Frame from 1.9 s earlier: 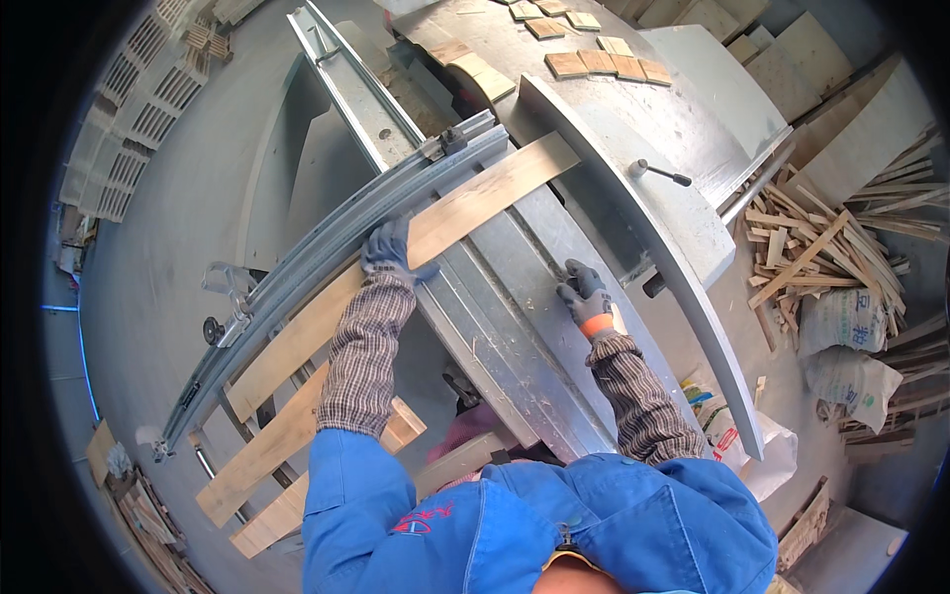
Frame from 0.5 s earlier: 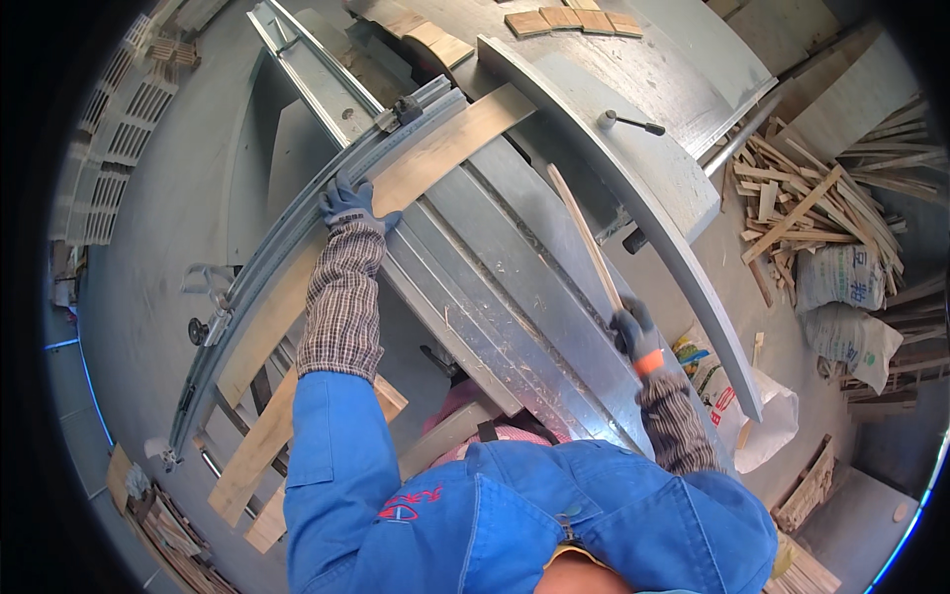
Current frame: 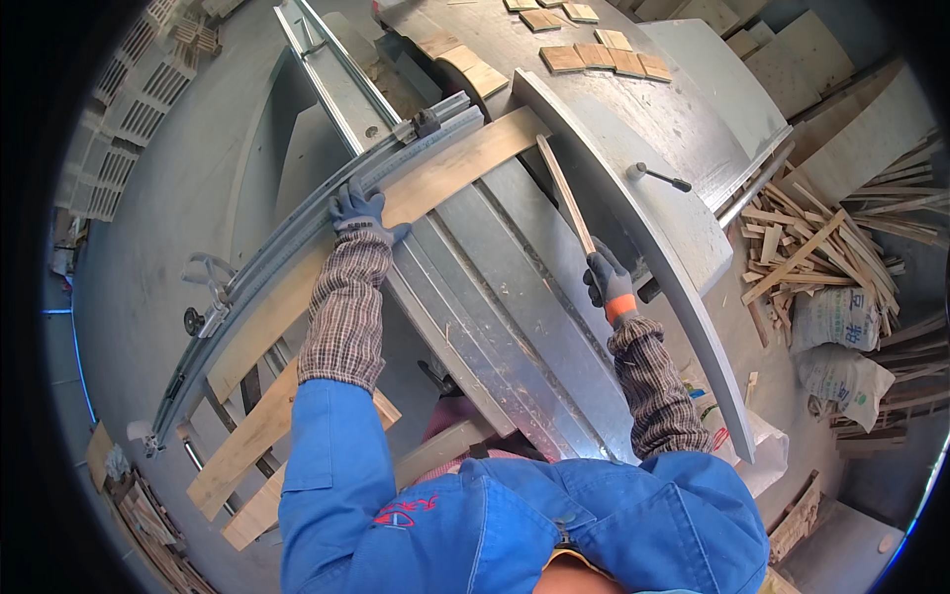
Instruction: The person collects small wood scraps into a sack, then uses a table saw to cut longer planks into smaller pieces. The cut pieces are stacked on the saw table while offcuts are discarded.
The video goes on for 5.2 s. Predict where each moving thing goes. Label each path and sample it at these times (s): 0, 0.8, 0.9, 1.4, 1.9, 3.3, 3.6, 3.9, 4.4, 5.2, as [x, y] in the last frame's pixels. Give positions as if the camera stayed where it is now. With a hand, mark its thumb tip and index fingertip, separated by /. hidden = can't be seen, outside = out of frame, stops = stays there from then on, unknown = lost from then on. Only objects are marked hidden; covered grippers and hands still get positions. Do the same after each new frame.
long wooden plank: [371, 223] [358, 234] [358, 231] [358, 235] [346, 247] [371, 231] [369, 228] [363, 230] [353, 234] [355, 240]
wooden push stick: [567, 198] [577, 225] [581, 240] [582, 251] [580, 257] [562, 206] [564, 202] [563, 199] [561, 192] [449, 39]
small tan wood block: [463, 61] [463, 61] [463, 61] [463, 61] [463, 61] [463, 61] [463, 61] [463, 61] [463, 61] [503, 41]
small square wood block: hidden [483, 93] [483, 93] [483, 93] [483, 93] [483, 93] [483, 93] [483, 93] [498, 100] [509, 96]
left hand: [403, 225]/[380, 195] [404, 214]/[377, 185] [403, 213]/[375, 185] [404, 218]/[375, 196] [334, 263]/[352, 267] [380, 256]/[345, 203] [381, 253]/[348, 198] [381, 251]/[346, 198] stops
right hand: [592, 256]/[589, 243] [597, 292]/[596, 276] [597, 308]/[598, 289] [599, 322]/[602, 299] [600, 330]/[602, 306] [585, 270]/[583, 260] [584, 268]/[585, 251] [584, 263]/[585, 247] [585, 253]/[585, 238] [496, 54]/[483, 38]

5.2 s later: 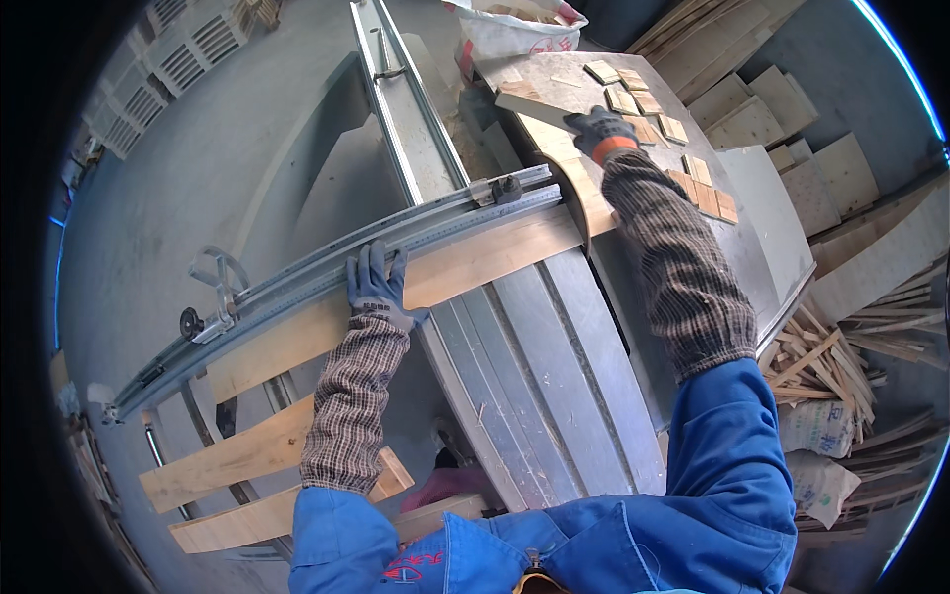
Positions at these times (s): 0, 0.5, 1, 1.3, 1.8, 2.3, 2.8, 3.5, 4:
wooden push stick: [540, 110] [602, 139] [648, 175] [664, 241] [623, 226] [560, 126] [588, 148] [712, 223] [686, 354]
small tan wood block: [607, 137] [615, 132] [661, 154] [677, 161] stops
small pale wood block: [555, 144] [583, 153] [634, 174] [665, 184] stops
small square wood block: [580, 178] [580, 178] [580, 178] [580, 178] [559, 146] [538, 131] [652, 135] stops
small square wood block: [598, 215] [598, 215] [598, 215] [598, 215] [578, 173] [567, 151] [581, 161] [695, 211] [695, 211]
left hand: [427, 310]/[399, 250] [428, 312]/[399, 252] [424, 306]/[398, 247] [421, 310]/[396, 249] [422, 309]/[397, 248] [425, 306]/[396, 251] [425, 307]/[397, 250] [423, 312]/[397, 250] [394, 312]/[361, 302]
right hand: [582, 141]/[572, 119] [648, 171]/[639, 148] [687, 217]/[681, 193] [711, 305]/[707, 275] [667, 279]/[658, 253] [613, 164]/[598, 142] [649, 182]/[635, 159] [720, 292]/[734, 269] [677, 429]/[693, 413]

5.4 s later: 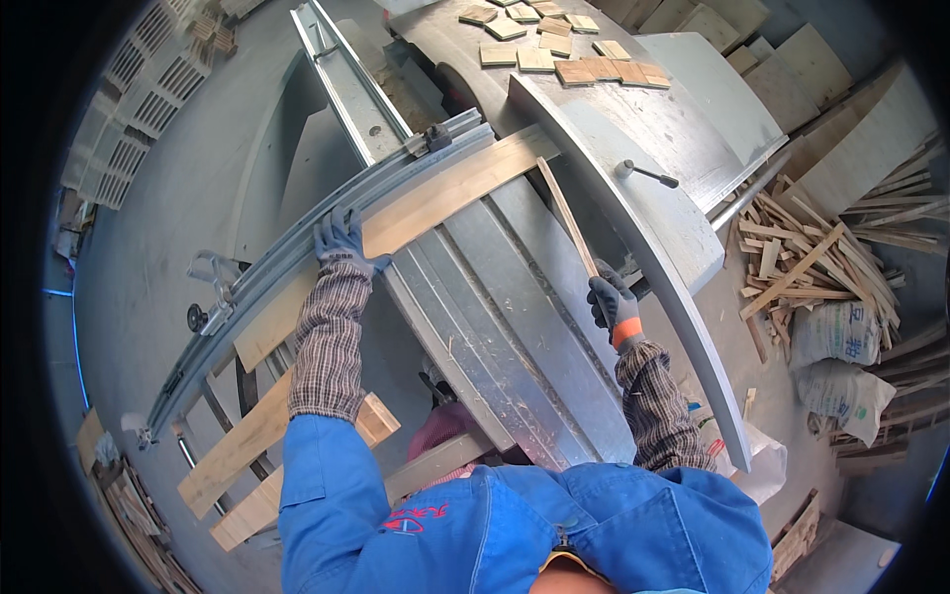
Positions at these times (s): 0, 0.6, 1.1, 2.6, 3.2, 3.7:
wooden push stick: [568, 218] [563, 211] [555, 142] [536, 101] [575, 89] [659, 254]
small square wood block: [497, 56] [497, 56] [497, 56] [520, 59] [511, 51] [511, 51]
small square wood block: hidden [529, 139] [509, 113] [502, 81] [494, 69] [494, 69]
left hand: [388, 257]/[352, 209] [388, 251]/[353, 204] [389, 247]/[353, 202] [389, 251]/[351, 208] [368, 268]/[356, 221] [343, 271]/[338, 247]
right hand: [593, 280]/[593, 264] [584, 269]/[585, 255] [579, 189]/[583, 177] [589, 128]/[573, 111] [613, 143]/[617, 118] [671, 334]/[685, 312]

